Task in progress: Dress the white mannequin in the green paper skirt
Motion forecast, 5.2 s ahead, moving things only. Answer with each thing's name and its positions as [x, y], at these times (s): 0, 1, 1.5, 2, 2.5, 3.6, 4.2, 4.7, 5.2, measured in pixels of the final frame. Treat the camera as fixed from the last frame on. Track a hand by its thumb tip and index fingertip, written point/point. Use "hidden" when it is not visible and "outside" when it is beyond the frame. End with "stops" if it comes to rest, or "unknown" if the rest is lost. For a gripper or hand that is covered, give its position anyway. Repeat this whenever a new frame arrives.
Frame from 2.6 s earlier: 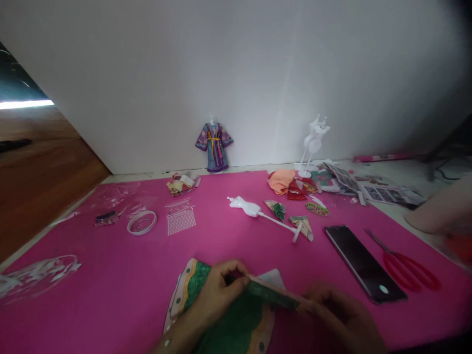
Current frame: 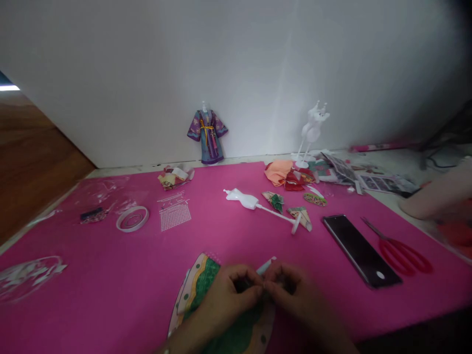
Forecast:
right hand: [263, 284]/[269, 290] [262, 283]/[268, 290] [261, 286]/[269, 293] [262, 287]/[269, 294] [264, 287]/[268, 292] [274, 278]/[276, 276] [272, 286]/[265, 290] [275, 286]/[267, 294] [273, 287]/[267, 296]

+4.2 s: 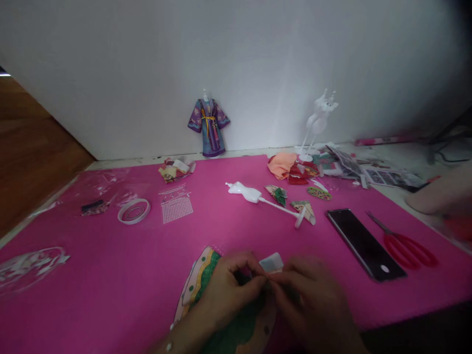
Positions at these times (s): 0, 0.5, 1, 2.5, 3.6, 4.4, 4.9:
green paper skirt: [240, 325] [239, 326] [238, 328] [241, 311] [241, 303] stops
thin white tape backing strip: hidden hidden hidden hidden [294, 267] [306, 267] [306, 272]
left hand: [265, 278]/[264, 285] [264, 282]/[265, 288] [263, 283]/[266, 289] [261, 267]/[256, 270] [253, 261]/[248, 262] [262, 267]/[252, 262] [243, 269]/[245, 261]
right hand: [276, 278]/[269, 283] [279, 279]/[271, 287] [278, 279]/[272, 289] [281, 271]/[285, 282] [309, 272]/[311, 278] [325, 273]/[327, 279] [332, 275]/[335, 282]

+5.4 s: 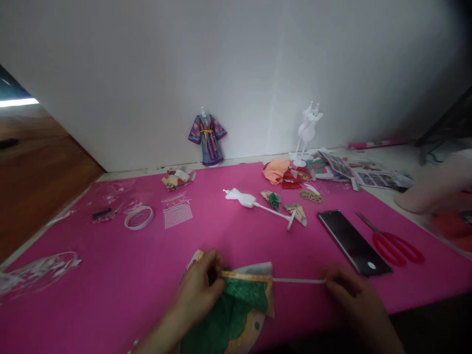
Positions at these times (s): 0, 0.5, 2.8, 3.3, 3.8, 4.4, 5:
green paper skirt: [230, 310] [227, 314] [211, 305] [211, 305] [211, 305] [223, 316] [225, 315]
thin white tape backing strip: [299, 280] [312, 274] [13, 321] [34, 311] [1, 327] stops
left hand: [218, 282]/[222, 274] [202, 308]/[210, 290] outside/[10, 341] [4, 341]/[0, 342] [120, 293]/[120, 288] [207, 296]/[212, 298] [214, 295]/[217, 301]
right hand: [327, 281]/[331, 287] [343, 286]/[347, 291] unknown

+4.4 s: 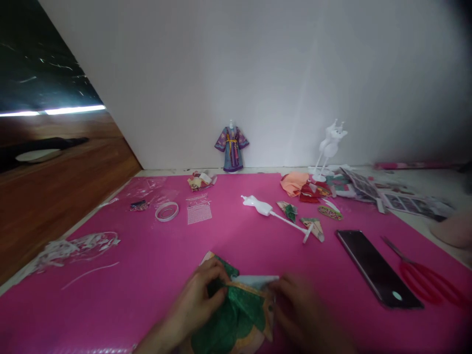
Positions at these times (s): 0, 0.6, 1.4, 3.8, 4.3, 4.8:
green paper skirt: [235, 313] [238, 312] [248, 295] [239, 319] [230, 322] [224, 329]
white plastic mannequin: [270, 210] [270, 210] [270, 210] [234, 241] [235, 236] [235, 236]
left hand: [223, 288]/[228, 291] [232, 287]/[234, 292] [245, 261]/[241, 263] outside/[175, 348] [219, 345]/[200, 337] outside/[191, 346]
right hand: [278, 304]/[267, 297] [282, 307]/[281, 310] [303, 280]/[296, 281] [264, 287]/[255, 283] outside [241, 323]/[241, 311]

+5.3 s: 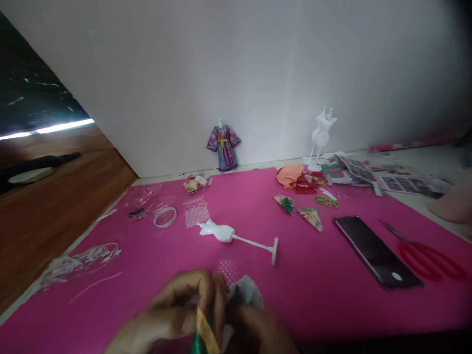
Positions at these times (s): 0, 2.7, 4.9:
green paper skirt: [229, 317] [262, 315] [237, 308]
left hand: [201, 327]/[197, 323] [204, 343]/[206, 341] [211, 322]/[212, 328]
right hand: outside/[219, 332] [275, 295]/[260, 295] unknown

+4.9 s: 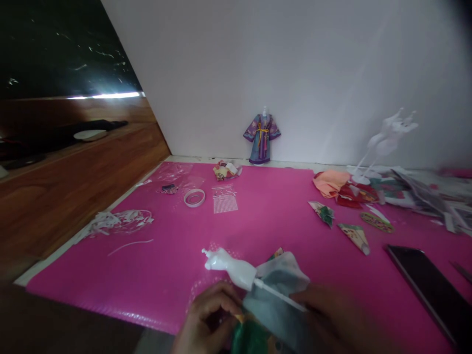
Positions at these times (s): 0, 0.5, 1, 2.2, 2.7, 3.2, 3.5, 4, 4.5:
green paper skirt: [269, 310] [275, 315] [275, 318] [274, 318] [272, 318] [274, 317] [273, 311] [270, 294] [270, 294]
left hand: [239, 315]/[242, 322] [238, 317]/[243, 324] [241, 317]/[246, 324] [242, 321]/[241, 327] [246, 324]/[241, 329] [247, 302]/[248, 308] [247, 287]/[248, 295] [248, 274]/[245, 277] [248, 279]/[246, 277]

